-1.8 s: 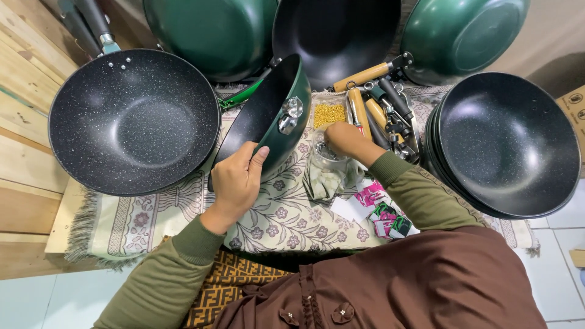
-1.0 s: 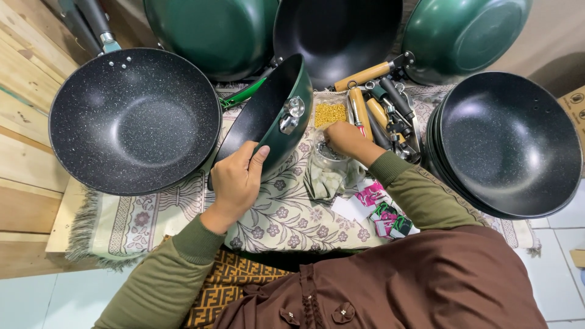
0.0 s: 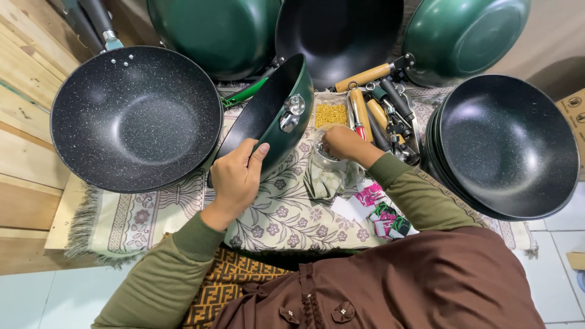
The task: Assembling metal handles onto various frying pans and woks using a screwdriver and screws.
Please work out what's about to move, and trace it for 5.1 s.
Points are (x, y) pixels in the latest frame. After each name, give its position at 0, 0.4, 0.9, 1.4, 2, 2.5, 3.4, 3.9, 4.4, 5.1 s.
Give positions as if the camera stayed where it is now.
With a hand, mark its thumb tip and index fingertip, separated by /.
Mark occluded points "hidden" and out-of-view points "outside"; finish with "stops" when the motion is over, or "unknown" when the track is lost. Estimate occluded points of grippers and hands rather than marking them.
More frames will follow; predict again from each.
green wok with black interior and metal handle bracket: (269, 120) (268, 120) (269, 119) (264, 124) (262, 132) (261, 134) (265, 132) (259, 129) (263, 130) (268, 122)
left hand: (264, 143)/(263, 157) (263, 141)/(261, 159) (265, 141)/(264, 159) (263, 146)/(261, 151) (263, 150)/(261, 155) (263, 146)/(264, 160) (263, 146)/(265, 158) (281, 160)/(285, 153) (277, 155)/(285, 143) (269, 148)/(277, 138)
right hand: (331, 152)/(329, 148) (330, 151)/(330, 147) (337, 132)/(334, 128) (279, 74)/(277, 68) (286, 118)/(278, 124) (281, 127)/(274, 130) (298, 113)/(256, 115) (299, 128)/(273, 135) (293, 123)/(278, 110) (334, 148)/(328, 147)

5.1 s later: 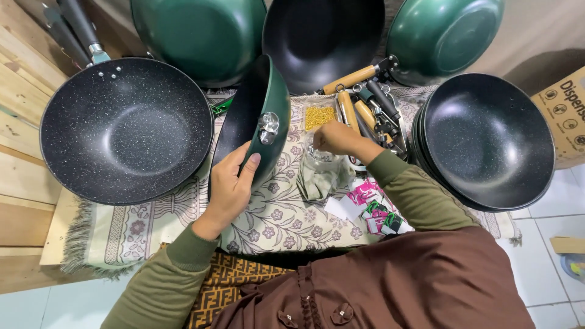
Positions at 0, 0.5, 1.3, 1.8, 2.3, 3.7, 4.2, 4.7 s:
right hand: (322, 149)/(317, 148) (318, 156)/(316, 154) (304, 113)/(313, 108) (271, 143)/(268, 138) (271, 141)/(267, 138) (270, 140)/(271, 141) (267, 141)/(272, 140) (267, 145)/(278, 138)

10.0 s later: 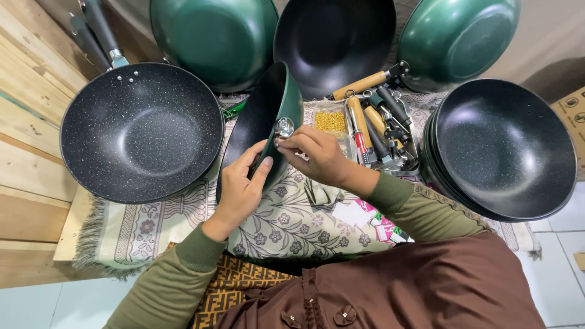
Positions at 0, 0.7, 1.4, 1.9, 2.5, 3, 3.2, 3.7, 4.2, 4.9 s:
clear plastic cup of silver screws: hidden hidden hidden hidden hidden hidden (330, 160) (330, 160) (311, 155) (302, 127)
right hand: (280, 145)/(281, 142) (284, 141)/(278, 142) (279, 145)/(280, 141) (282, 144)/(277, 140) (281, 147)/(282, 144) (285, 141)/(286, 138) (307, 121)/(305, 120) (337, 135)/(334, 131) (320, 133)/(320, 133) (309, 124)/(313, 120)

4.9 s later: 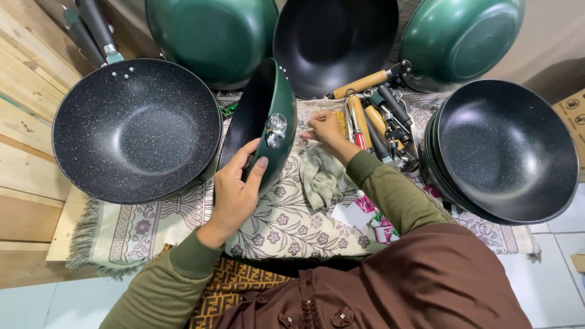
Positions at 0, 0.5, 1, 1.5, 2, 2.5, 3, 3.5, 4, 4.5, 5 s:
green wok with black interior and metal handle bracket: (259, 128) (261, 130) (260, 137) (286, 158) (299, 176) (291, 179) stops
red and white screwdriver: (358, 138) (358, 138) (358, 138) hidden hidden hidden hidden hidden hidden hidden (370, 143)
clear plastic cup of silver screws: (303, 126) (299, 110) (295, 107) (290, 104) stops
loose wooden pan handle: (359, 118) (359, 118) (359, 118) (359, 118) (359, 118) (359, 118) (359, 118) (359, 118) (359, 118) (369, 111) (365, 110)
left hand: (264, 157)/(265, 140) (265, 157)/(266, 141) (275, 160)/(275, 151) (343, 155)/(334, 139) (315, 120)/(314, 107) (252, 124)/(252, 117) (245, 130)/(249, 124) (262, 133)/(258, 117) (280, 138)/(272, 115) (365, 134)/(361, 125) (367, 125)/(364, 116)
right hand: (310, 123)/(314, 119) (302, 124)/(309, 110) (297, 140)/(297, 106) (325, 190)/(331, 112) (342, 131)/(327, 110) (314, 123)/(306, 107) (328, 133)/(324, 117) (336, 136)/(334, 121) (337, 123)/(341, 115) (356, 137)/(367, 136) (360, 136)/(365, 132)

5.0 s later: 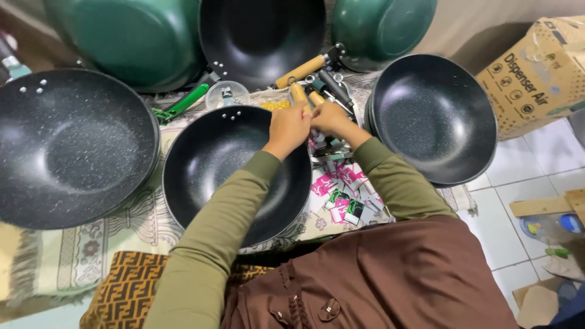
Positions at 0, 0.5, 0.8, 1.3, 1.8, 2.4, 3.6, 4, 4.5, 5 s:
red and white screwdriver: (311, 133) (246, 128) (229, 151) stops
loose wooden pan handle: (301, 100) (297, 115) stops
left hand: (309, 114)/(305, 105) (231, 144)/(231, 142) (228, 158)/(231, 151) (225, 162)/(228, 154) (224, 164)/(225, 155) (234, 172)/(219, 157) stops
right hand: (306, 126)/(311, 121) (251, 137)/(251, 132) (227, 161)/(234, 157) (226, 162)/(232, 158) (226, 161)/(232, 158) (228, 154)/(229, 155) (225, 162)/(229, 165) (229, 160)/(231, 161) stops

